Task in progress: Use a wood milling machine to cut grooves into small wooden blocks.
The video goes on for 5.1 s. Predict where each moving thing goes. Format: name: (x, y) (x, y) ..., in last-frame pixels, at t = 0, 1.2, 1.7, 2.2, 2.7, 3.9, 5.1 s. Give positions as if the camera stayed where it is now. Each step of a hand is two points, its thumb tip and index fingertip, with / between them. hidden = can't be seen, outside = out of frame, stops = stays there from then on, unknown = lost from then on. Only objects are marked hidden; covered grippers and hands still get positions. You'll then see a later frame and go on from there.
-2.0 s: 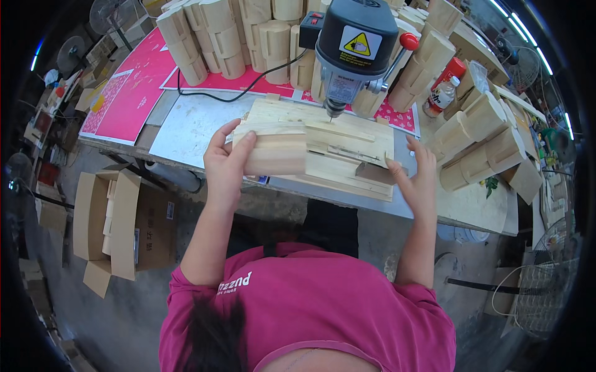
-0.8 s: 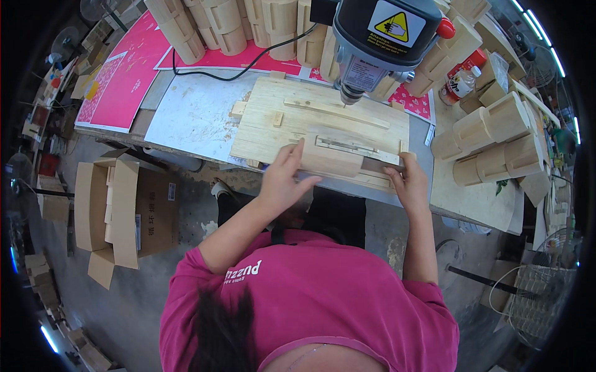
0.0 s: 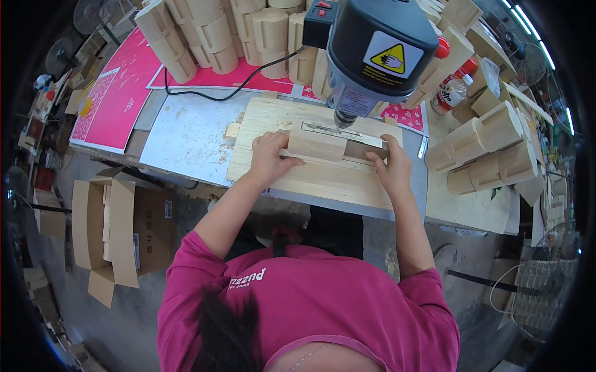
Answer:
grooved cylindrical wooden block: (318, 142) (317, 143) (340, 147) (335, 147) (330, 150) (198, 170) (272, 189)
wooden jig with metal guide strip: (354, 151) (353, 152) (375, 158) (370, 156) (356, 164) (353, 214) (345, 205)
drill press feed lever with red knob: (438, 51) (395, 127) (430, 64) (408, 111) (390, 129) (432, 64) (432, 64)
left hand: (299, 165)/(295, 139) (298, 163)/(297, 140) (319, 164)/(315, 141) (315, 165)/(311, 144) (313, 167)/(308, 148) (170, 173)/(177, 152) (251, 168)/(254, 181)
right hand: (370, 154)/(385, 139) (379, 148)/(378, 143) (434, 29)/(434, 35) (417, 117)/(417, 129) (372, 151)/(376, 146) (371, 196)/(369, 188) (378, 202)/(379, 188)

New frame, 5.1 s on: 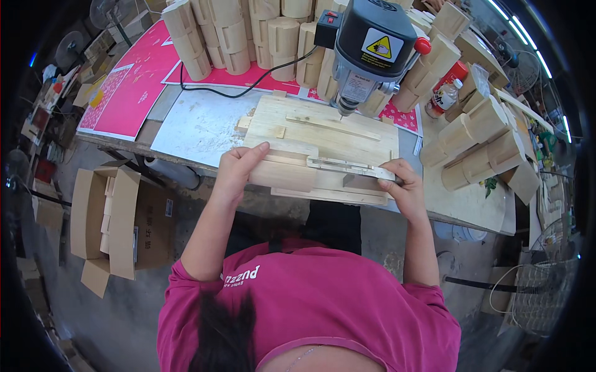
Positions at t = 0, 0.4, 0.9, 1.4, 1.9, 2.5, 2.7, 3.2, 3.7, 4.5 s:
grooved cylindrical wooden block: (282, 167) (327, 157) (326, 133) (313, 134) (309, 135) (308, 135) (308, 135) (310, 135) (320, 134) (320, 137)
wooden jig with metal guide strip: (348, 180) (362, 166) (358, 142) (347, 141) (344, 145) (345, 143) (346, 142) (347, 142) (353, 142) (354, 145)
drill press feed lever with red knob: (414, 58) (414, 58) (414, 58) (414, 58) (414, 58) (414, 58) (414, 58) (414, 58) (414, 58) (405, 91)
left hand: (265, 146)/(265, 160) (316, 172)/(307, 153) (309, 153)/(300, 125) (300, 155)/(298, 140) (296, 152)/(293, 139) (294, 151)/(291, 138) (295, 150)/(292, 138) (295, 149)/(293, 138) (304, 151)/(301, 131) (303, 154)/(301, 130)
right hand: (378, 183)/(379, 170) (372, 169)/(376, 155) (368, 144)/(374, 130) (356, 142)/(365, 126) (424, 119)/(449, 113) (442, 95)/(458, 87) (435, 82)/(443, 75) (376, 164)/(377, 157) (420, 123)/(420, 120) (415, 79)/(415, 95)

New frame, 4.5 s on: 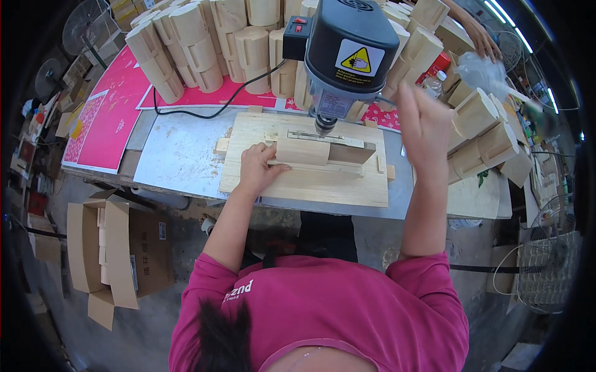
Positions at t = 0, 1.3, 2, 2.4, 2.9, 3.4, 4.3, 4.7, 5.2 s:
grooved cylindrical wooden block: (303, 151) (322, 150) (304, 151) (306, 149) (304, 161) (158, 197) (253, 196) (298, 199) (296, 180)
wooden jig with metal guide strip: (338, 155) (357, 156) (321, 171) (342, 154) (343, 170) (312, 223) (325, 201) (338, 203) (334, 185)
drill press feed lever with red knob: (389, 101) (393, 86) (385, 124) (395, 73) (400, 61) stops
left hand: (286, 170)/(282, 146) (305, 171)/(298, 147) (297, 169)/(291, 153) (294, 167)/(290, 155) (291, 179)/(288, 163) (124, 203)/(134, 180) (224, 171)/(231, 188) (271, 180)/(273, 193) (280, 196)/(274, 170)
right hand: (399, 87)/(400, 103) (406, 58)/(403, 73) (363, 133)/(368, 134) (393, 41)/(387, 45) (350, 166)/(353, 153) (323, 208)/(324, 198) (362, 201)/(364, 186) (349, 200)/(350, 187) (346, 184)/(350, 171)

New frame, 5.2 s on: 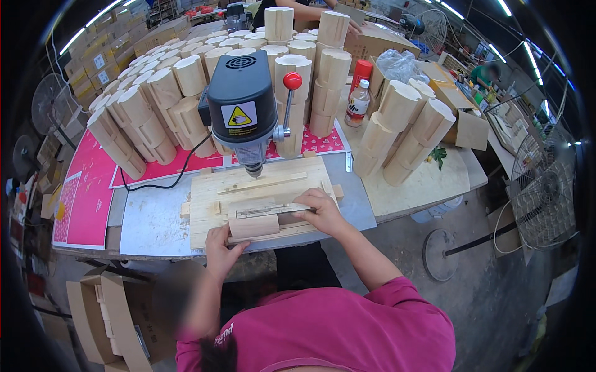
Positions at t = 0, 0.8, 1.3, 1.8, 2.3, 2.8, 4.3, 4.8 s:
grooved cylindrical wooden block: (253, 225) (267, 204) (256, 194) (255, 197) (254, 197) (255, 197) (269, 194) (270, 194)
wooden jig with metal guide strip: (286, 220) (301, 201) (288, 189) (287, 192) (286, 192) (286, 192) (295, 190) (302, 189)
drill press feed lever with red knob: (290, 99) (290, 99) (290, 99) (290, 99) (290, 115) (291, 156) (285, 158) (282, 104)
left hand: (244, 243)/(232, 222) (257, 228)/(243, 207) (246, 217)/(236, 199) (245, 218)/(234, 197) (244, 218)/(235, 200) (245, 219)/(235, 198) (259, 215)/(248, 194) (260, 216)/(248, 195)
right hand: (296, 216)/(295, 203) (311, 203)/(321, 187) (299, 189)/(309, 174) (315, 81)/(317, 70) (294, 84)/(302, 97) (295, 182)/(293, 178) (293, 180)/(292, 177) (290, 74)/(291, 78)

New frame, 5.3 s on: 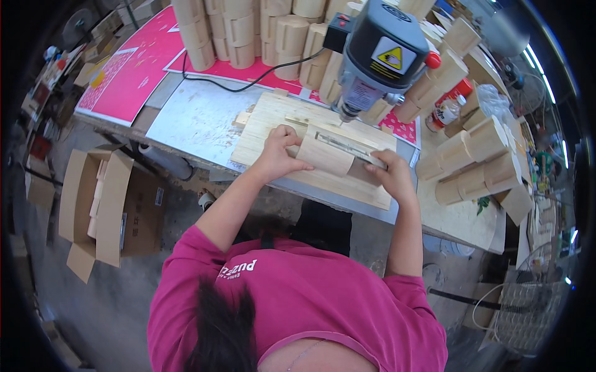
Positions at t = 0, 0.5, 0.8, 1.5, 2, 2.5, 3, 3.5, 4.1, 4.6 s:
grooved cylindrical wooden block: (326, 153) (165, 162) (150, 174) (113, 195) (83, 176) (110, 167) (114, 168) (117, 170) (104, 168) hidden
wooden jig with metal guide strip: (359, 168) (311, 197) (304, 186) (317, 189) (327, 191) (335, 191) (332, 191) (358, 194) (330, 190) (299, 216)
left hand: (306, 168)/(300, 143) (138, 167)/(165, 148) (142, 179)/(163, 161) (107, 203)/(109, 202) (86, 182)/(82, 177) (108, 163)/(106, 160) (116, 171)/(111, 168) (118, 176)/(113, 173) (103, 174)/(105, 176) (176, 163)/(177, 167)
right hand: (369, 167)/(373, 154) (327, 178)/(326, 182) (322, 170)/(323, 175) (335, 173)/(337, 177) (347, 182)/(350, 184) (357, 185)/(362, 187) (358, 183)/(362, 185) (380, 196)/(387, 194) (354, 184)/(358, 183) (340, 217)/(345, 208)

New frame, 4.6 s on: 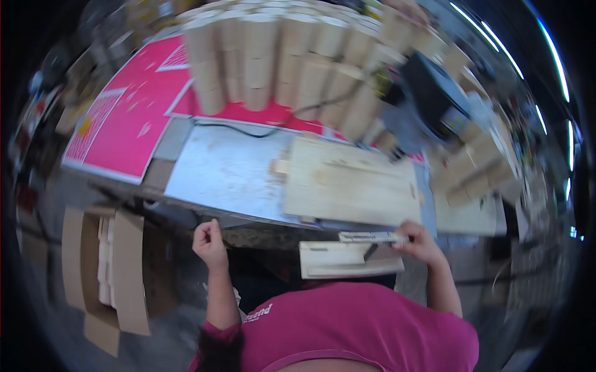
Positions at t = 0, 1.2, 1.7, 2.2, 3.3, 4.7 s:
wooden jig with metal guide strip: (356, 255) (386, 212) (386, 212) (386, 212) (386, 212) (399, 212)
grooved cylindrical wooden block: hidden (445, 64) (429, 59) (471, 56) (382, 216) (382, 210)
left hand: (214, 220)/(215, 225) (328, 224)/(325, 225) (301, 230)/(298, 232) (301, 221)/(298, 223) (364, 196)/(348, 176) (373, 210)/(358, 187)
right hand: (393, 248)/(395, 239) (468, 136)/(475, 123) (424, 75)/(421, 45) (454, 63)/(471, 44) (401, 236)/(415, 187) (410, 211)/(417, 197)

